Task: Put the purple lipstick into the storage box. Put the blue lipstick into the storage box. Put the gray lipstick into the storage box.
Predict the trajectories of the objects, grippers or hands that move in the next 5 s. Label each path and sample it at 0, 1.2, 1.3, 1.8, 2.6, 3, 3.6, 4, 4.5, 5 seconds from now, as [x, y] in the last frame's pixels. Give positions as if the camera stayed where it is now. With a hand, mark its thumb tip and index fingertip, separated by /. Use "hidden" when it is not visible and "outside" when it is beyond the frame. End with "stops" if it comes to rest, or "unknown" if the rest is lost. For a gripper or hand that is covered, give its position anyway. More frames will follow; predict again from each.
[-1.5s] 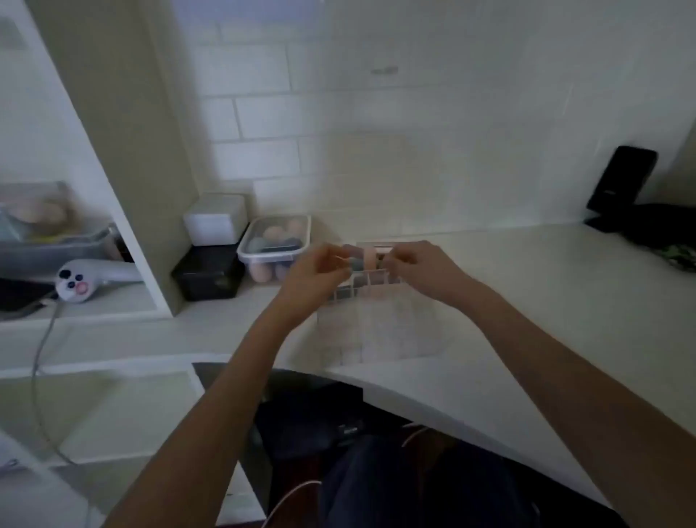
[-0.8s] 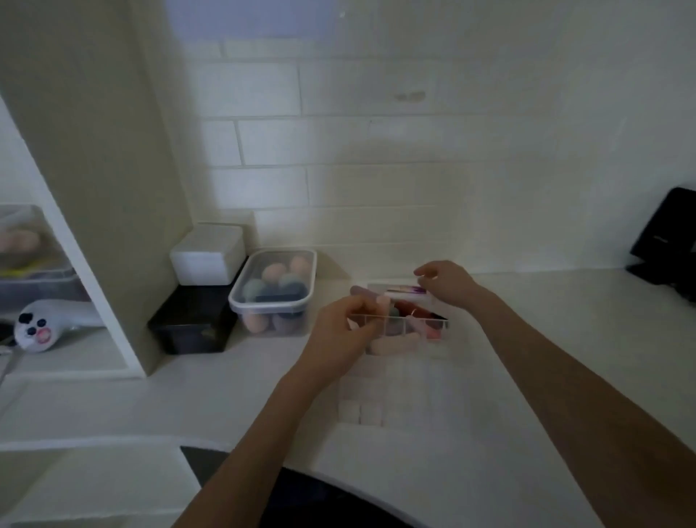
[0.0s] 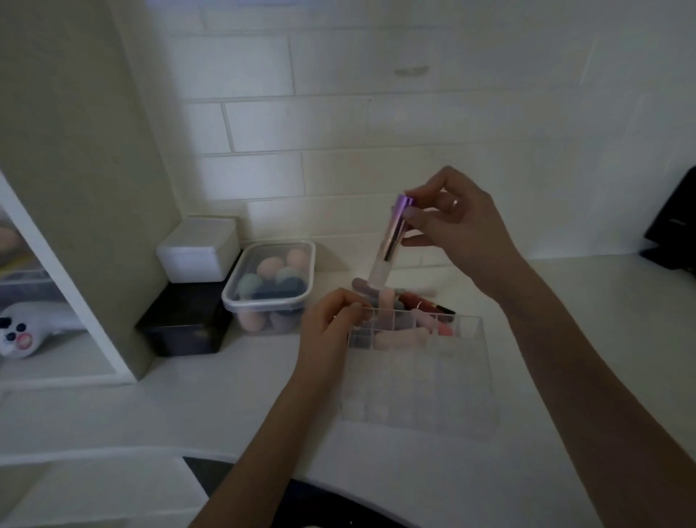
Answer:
metallic purple lipstick: [390, 241] [351, 315] stops
blue lipstick: [372, 304] [372, 304] [372, 304] [371, 306] [388, 251] [397, 261] [374, 330] stops
gray lavender lipstick: [389, 321] [389, 321] [389, 321] [389, 321] [389, 321] [389, 321] [390, 325] [391, 327] [392, 303] [389, 264]
left hand: [362, 308]/[370, 317] [336, 320]/[340, 330] [333, 317]/[338, 329] [382, 309]/[378, 281] [387, 280]/[389, 244] [368, 277]/[377, 253] [363, 295]/[373, 290] [369, 307]/[372, 301] [378, 296]/[382, 291] [373, 271]/[385, 252]
right hand: [404, 212]/[415, 204] [423, 290]/[423, 280] [415, 296]/[416, 282] [408, 285]/[402, 276] [402, 232]/[404, 223] [402, 241]/[398, 230] [371, 324]/[372, 305] [403, 255]/[404, 265] [404, 267]/[406, 275] [407, 259]/[403, 240]

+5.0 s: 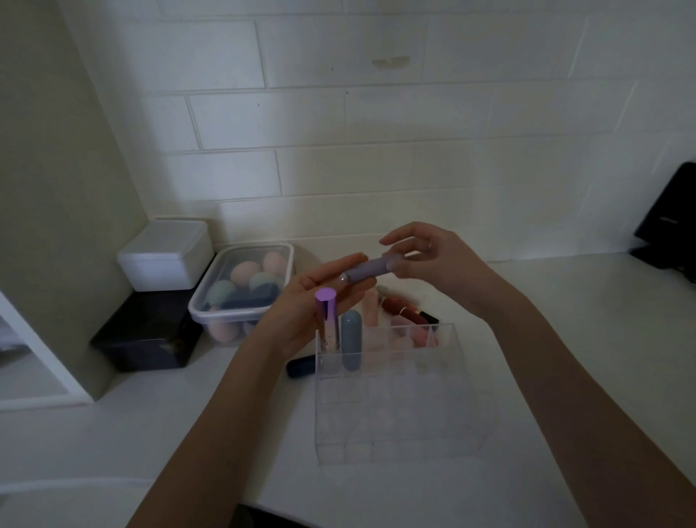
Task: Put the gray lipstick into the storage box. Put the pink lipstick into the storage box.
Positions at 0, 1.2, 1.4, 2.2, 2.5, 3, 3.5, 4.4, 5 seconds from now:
gray lavender lipstick: [370, 269] [378, 299] [372, 331] [373, 339] stops
mauve pink lipstick: [357, 291] [357, 291] [357, 291] [359, 287] [360, 285] [369, 274] [365, 278] [392, 331] [399, 345]
left hand: [350, 278]/[364, 257] [346, 292]/[353, 275] [345, 291]/[352, 276] [342, 290]/[346, 268] [341, 299]/[344, 265] [357, 280]/[364, 265] [342, 267]/[349, 259] [350, 293]/[358, 292] [307, 374]/[330, 342]
right hand: [387, 264]/[382, 244] [388, 286]/[377, 265] [375, 325]/[363, 308] [368, 290]/[368, 285] [355, 284]/[376, 281] [376, 252]/[379, 262] [378, 289]/[383, 281] [370, 314]/[382, 304] [390, 288]/[392, 323]

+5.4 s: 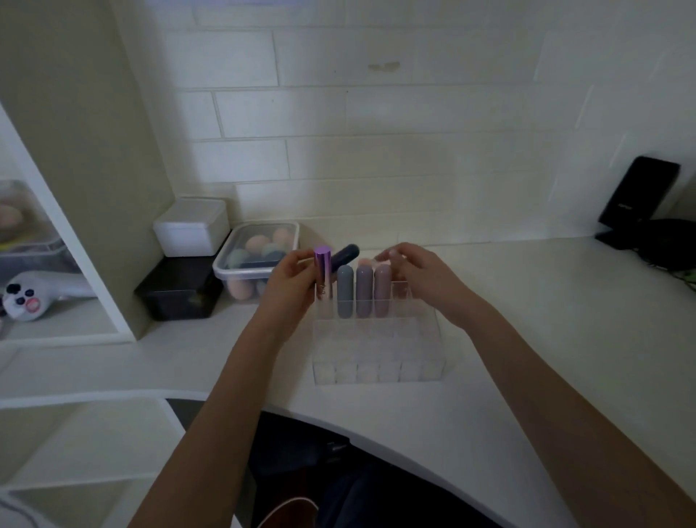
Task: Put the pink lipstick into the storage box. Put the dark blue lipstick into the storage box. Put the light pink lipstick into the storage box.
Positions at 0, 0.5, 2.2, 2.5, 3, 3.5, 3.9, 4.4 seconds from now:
dark blue lipstick: [339, 259] [371, 238] [406, 293] stops
light pink lipstick: hidden hidden hidden hidden [375, 244] [389, 230] [432, 252] [426, 295]
left hand: [322, 265]/[327, 259] [350, 235]/[363, 221] [348, 277]/[357, 280] [385, 288]/[377, 299] [368, 244]/[376, 225] [368, 248]/[361, 224] [351, 251]/[356, 229] [345, 256]/[352, 237]
right hand: [391, 253]/[378, 264] [384, 244]/[386, 233] [399, 285]/[403, 271] [389, 261]/[388, 260] [385, 231]/[379, 218] [402, 206]/[403, 200] [437, 239]/[436, 223] [421, 286]/[422, 273]

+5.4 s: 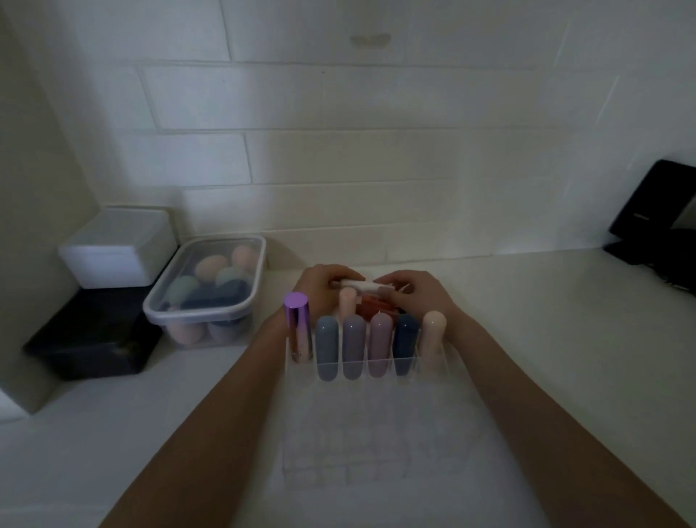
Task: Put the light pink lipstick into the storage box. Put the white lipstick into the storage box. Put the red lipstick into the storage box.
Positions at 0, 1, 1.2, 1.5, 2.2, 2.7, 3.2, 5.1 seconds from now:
white lipstick: [364, 285] [282, 321] [288, 346] [291, 357] [301, 374] stops
left hand: [351, 290]/[361, 284] [292, 315]/[311, 302] [298, 320]/[331, 329] [289, 307]/[315, 320] [285, 315]/[310, 314] [318, 293]/[337, 268] [365, 313]/[374, 302] [330, 310]/[332, 316]
right hand: [379, 289]/[374, 285] [288, 297]/[280, 272] [282, 331]/[266, 312] [285, 342]/[277, 318] [294, 371]/[292, 350] [393, 296]/[382, 270] [378, 303]/[374, 294] [316, 376]/[315, 356]

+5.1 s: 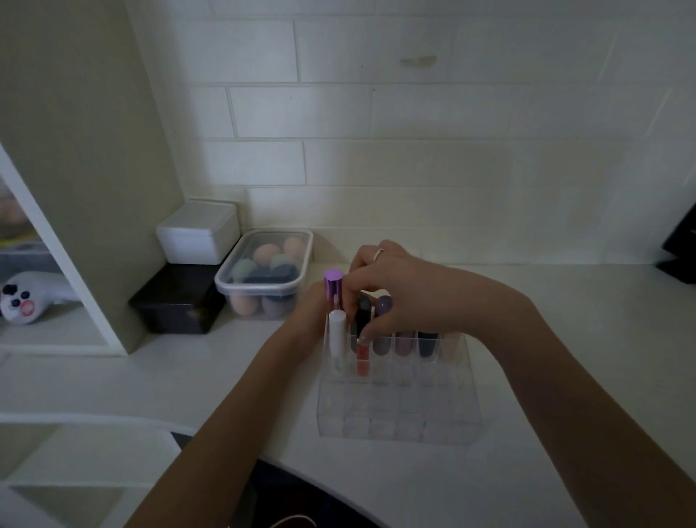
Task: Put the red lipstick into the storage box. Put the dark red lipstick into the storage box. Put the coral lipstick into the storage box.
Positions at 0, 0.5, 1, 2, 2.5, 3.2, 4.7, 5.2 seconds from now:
dark red lipstick: hidden hidden [400, 293] [387, 233] [398, 290] [386, 355] stops
left hand: [365, 297]/[366, 300] [388, 310]/[398, 299] [404, 299]/[402, 291] [386, 230]/[402, 221] [366, 230]/[381, 230] [377, 314]/[385, 323] [374, 276]/[380, 252] [374, 267]/[391, 255]
right hand: [350, 341]/[350, 320] [445, 326]/[418, 299] [401, 302]/[401, 291] [403, 215]/[394, 188] [399, 269]/[391, 255] [431, 289]/[420, 281] [414, 263]/[421, 247] [415, 249]/[417, 227]

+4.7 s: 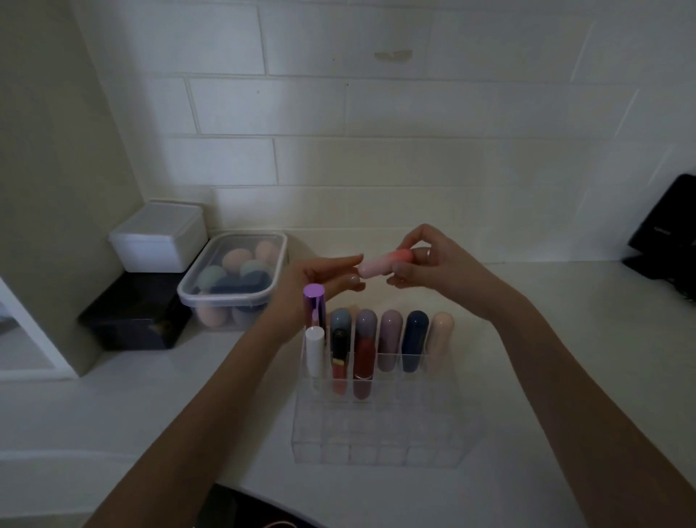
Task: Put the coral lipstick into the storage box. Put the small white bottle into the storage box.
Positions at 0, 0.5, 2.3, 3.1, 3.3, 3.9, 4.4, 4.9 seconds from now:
coral and pink lipstick: [386, 263] [390, 257] [390, 368] stops
small white bottle: hidden hidden hidden [404, 262] [393, 253] [392, 243] [394, 240] [403, 250]
small pink bottle: hidden hidden hidden [326, 282] [331, 279] [362, 240] [366, 260] [367, 252]
right hand: [392, 268]/[399, 252] [393, 257]/[394, 234] [406, 327]/[392, 326] [387, 225]/[375, 256] [390, 245]/[361, 237] [386, 255]/[383, 213] [397, 253]/[397, 234] [398, 240]/[399, 223]

